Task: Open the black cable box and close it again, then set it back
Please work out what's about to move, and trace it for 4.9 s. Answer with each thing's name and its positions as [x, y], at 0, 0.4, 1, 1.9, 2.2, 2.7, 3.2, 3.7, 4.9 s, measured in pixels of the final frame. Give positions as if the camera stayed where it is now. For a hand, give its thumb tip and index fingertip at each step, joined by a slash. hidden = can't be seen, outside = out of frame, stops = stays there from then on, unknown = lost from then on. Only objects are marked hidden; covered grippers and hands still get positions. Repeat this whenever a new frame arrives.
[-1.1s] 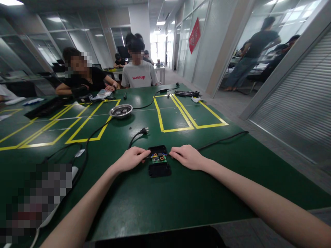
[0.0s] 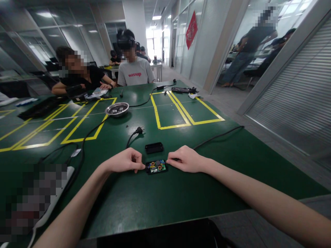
black cable box lid: [154, 147] [154, 147] [154, 147] [154, 147] [154, 147] [155, 151] [159, 159] [159, 162] [158, 160]
black cable box base: [157, 169] [157, 169] [157, 170] [157, 163] [158, 163] [158, 164] [160, 167] [161, 168] [160, 166]
left hand: [147, 170]/[136, 171] [145, 171]/[143, 172] [147, 172]/[142, 170] [149, 161]/[144, 167] [154, 170]/[146, 166] [157, 168]/[156, 142] [157, 168]/[160, 155] [159, 172]/[161, 162] [159, 169]/[159, 160]
right hand: [166, 162]/[172, 166] [166, 162]/[170, 165] [165, 163]/[166, 165] [166, 159]/[167, 160] [166, 163]/[166, 160] [162, 165]/[154, 146] [165, 167]/[159, 156] [166, 167]/[165, 162] [164, 168]/[158, 159]

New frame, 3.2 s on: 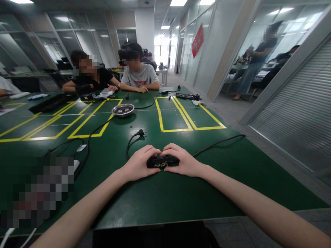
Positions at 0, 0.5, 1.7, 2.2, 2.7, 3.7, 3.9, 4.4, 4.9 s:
left hand: [157, 169]/[161, 156] [159, 173]/[162, 163] [160, 170]/[160, 161] [164, 171]/[160, 166] [164, 166]/[157, 169] [163, 169]/[159, 165] [162, 169]/[159, 163] [162, 170]/[159, 163] [162, 167]/[160, 160]
right hand: [165, 169]/[161, 158] [166, 169]/[166, 163] [164, 170]/[160, 160] [165, 171]/[163, 163] [168, 171]/[161, 163] [166, 171]/[167, 163] stops

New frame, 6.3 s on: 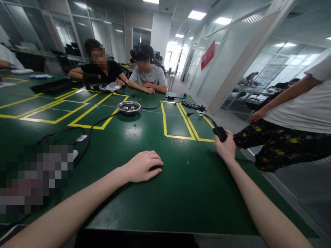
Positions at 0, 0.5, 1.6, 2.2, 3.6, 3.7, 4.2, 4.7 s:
circuit board with black power cable: [220, 134] [227, 135] [215, 141] [224, 141] [166, 165] [166, 165] [165, 168] [166, 169]
black cable box lid: [220, 133] [227, 134] hidden hidden hidden hidden [170, 157] [170, 157]
black cable box base: [219, 136] [227, 137] [216, 144] [165, 186] stops
left hand: [162, 170]/[164, 168] [161, 170]/[162, 169] [161, 171]/[162, 170] [161, 171]/[162, 170] [162, 171]/[163, 162] [162, 170]/[162, 163] [160, 172]/[162, 166] [160, 174]/[160, 168]
right hand: [215, 136]/[223, 131] [220, 137]/[228, 134] [220, 138]/[224, 136] [217, 140]/[221, 139] [166, 170]/[164, 162] [166, 171]/[166, 161] [169, 171]/[166, 163] [170, 172]/[166, 164]

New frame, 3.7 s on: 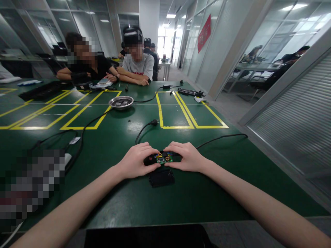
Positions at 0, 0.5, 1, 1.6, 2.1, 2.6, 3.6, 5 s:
circuit board with black power cable: [163, 158] [163, 161] [163, 162] [161, 162] [162, 161] [161, 164] [159, 158] [157, 171]
left hand: [159, 164]/[159, 156] [158, 166]/[160, 159] [158, 168]/[158, 161] [157, 166]/[156, 160] [156, 165]/[156, 158] [159, 178]/[157, 159] [155, 165]/[154, 155] [146, 169]/[137, 169]
right hand: [165, 164]/[163, 154] [167, 164]/[164, 156] [167, 165]/[164, 157] [166, 165]/[163, 158] [166, 164]/[163, 157] [166, 167]/[163, 160] [164, 162]/[162, 155] [167, 168]/[177, 171]

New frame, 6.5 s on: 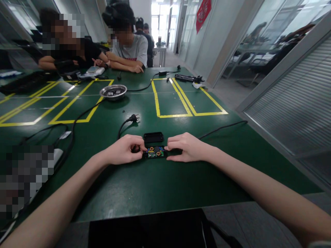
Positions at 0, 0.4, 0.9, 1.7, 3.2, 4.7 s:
circuit board with black power cable: [156, 152] [156, 152] [155, 152] [156, 158] [156, 150] [159, 146]
black cable box lid: [153, 137] [153, 137] [154, 141] [155, 150] [154, 146] [159, 142]
black cable box base: [156, 156] [156, 156] [156, 157] [156, 160] [156, 152] [159, 149]
left hand: [142, 154]/[142, 156] [150, 155]/[146, 152] [151, 163]/[156, 133] [152, 162]/[146, 154] [158, 152]/[152, 148] [154, 148]/[152, 144]
right hand: [167, 158]/[170, 154] [165, 159]/[168, 153] [165, 144]/[158, 141] [163, 157]/[160, 151] [166, 152]/[156, 148] [161, 153]/[153, 139]

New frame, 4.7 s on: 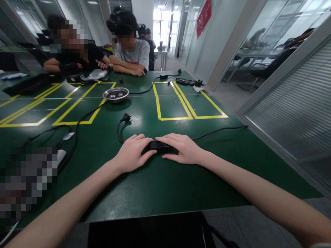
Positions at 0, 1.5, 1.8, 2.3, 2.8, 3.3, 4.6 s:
circuit board with black power cable: [160, 148] [211, 115] [211, 114] [209, 116] [216, 114] [165, 150] [164, 150]
black cable box lid: [160, 145] [211, 113] [212, 112] [202, 118] [185, 126] [155, 142] [155, 142]
black cable box base: [160, 151] [211, 117] [211, 117] [208, 120] [161, 166] stops
left hand: [155, 150]/[152, 146] [158, 158]/[161, 143] stops
right hand: [162, 155]/[154, 141] [205, 115]/[211, 111] [209, 112]/[215, 110] [213, 111]/[219, 107] [210, 116]/[213, 112] [167, 153]/[161, 146] [169, 148]/[169, 150]

